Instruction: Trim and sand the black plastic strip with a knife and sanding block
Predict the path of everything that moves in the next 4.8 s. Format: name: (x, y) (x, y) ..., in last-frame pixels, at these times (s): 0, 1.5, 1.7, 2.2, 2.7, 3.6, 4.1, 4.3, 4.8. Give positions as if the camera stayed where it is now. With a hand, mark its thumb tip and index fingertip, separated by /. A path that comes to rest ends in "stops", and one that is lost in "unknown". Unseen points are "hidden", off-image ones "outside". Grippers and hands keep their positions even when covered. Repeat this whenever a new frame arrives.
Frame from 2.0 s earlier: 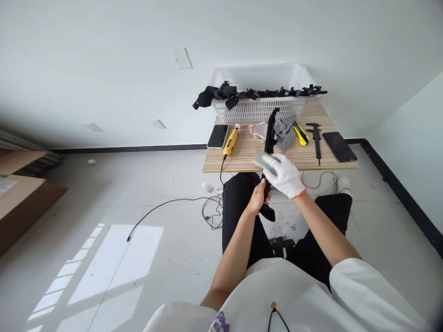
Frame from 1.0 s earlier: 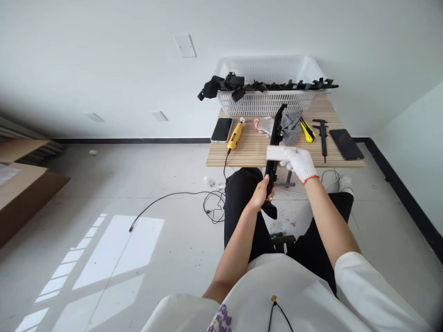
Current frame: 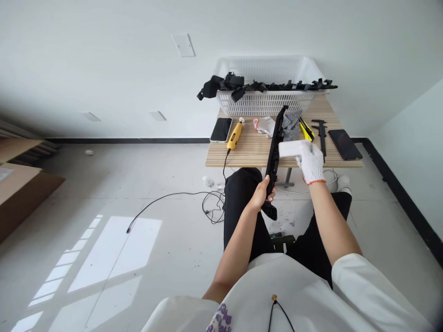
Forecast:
white and green sanding block: (292, 148) (279, 161) (276, 163) (277, 159) (284, 150) (277, 161) (292, 148) (286, 153) (282, 156)
right hand: (292, 143)/(290, 152) (289, 143)/(289, 151) (286, 143)/(288, 149) (285, 142)/(288, 148) (290, 140)/(291, 146) (289, 145)/(290, 151) (290, 148)/(292, 153) stops

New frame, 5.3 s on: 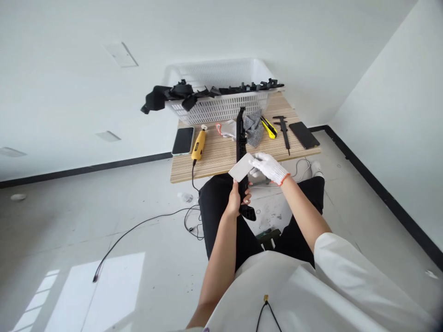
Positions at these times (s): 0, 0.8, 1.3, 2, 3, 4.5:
black plastic strip: (241, 157) (241, 155) (242, 159) (243, 157) (241, 156) (236, 165)
white and green sanding block: (242, 167) (244, 162) (247, 170) (248, 166) (243, 167) (243, 157)
smartphone with light-colored edge: (183, 141) (183, 141) (183, 141) (183, 141) (183, 141) (161, 197)
left hand: (236, 175)/(250, 184) (235, 175)/(252, 184) (236, 175)/(252, 184) (237, 175)/(253, 185) (235, 174)/(251, 181) (164, 198)/(167, 193)
right hand: (252, 151)/(254, 153) (251, 151)/(255, 153) (253, 173)/(261, 170) (255, 156)/(258, 153) (250, 151)/(252, 149) (247, 151)/(249, 150)

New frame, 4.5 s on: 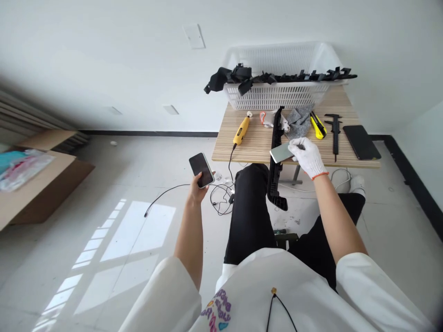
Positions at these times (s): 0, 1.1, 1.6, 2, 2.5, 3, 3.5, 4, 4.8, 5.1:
smartphone with light-colored edge: (201, 170) (214, 174) (211, 173) (210, 172) (211, 170) (210, 173) (212, 174) (213, 176) stops
left hand: (204, 171)/(206, 167) (220, 177)/(214, 172) (219, 176)/(211, 172) (202, 174)/(213, 171) (219, 180)/(213, 168) (202, 173)/(215, 171) (208, 173)/(216, 171) (209, 174)/(215, 172) (208, 175)/(217, 176) (206, 175)/(215, 176)

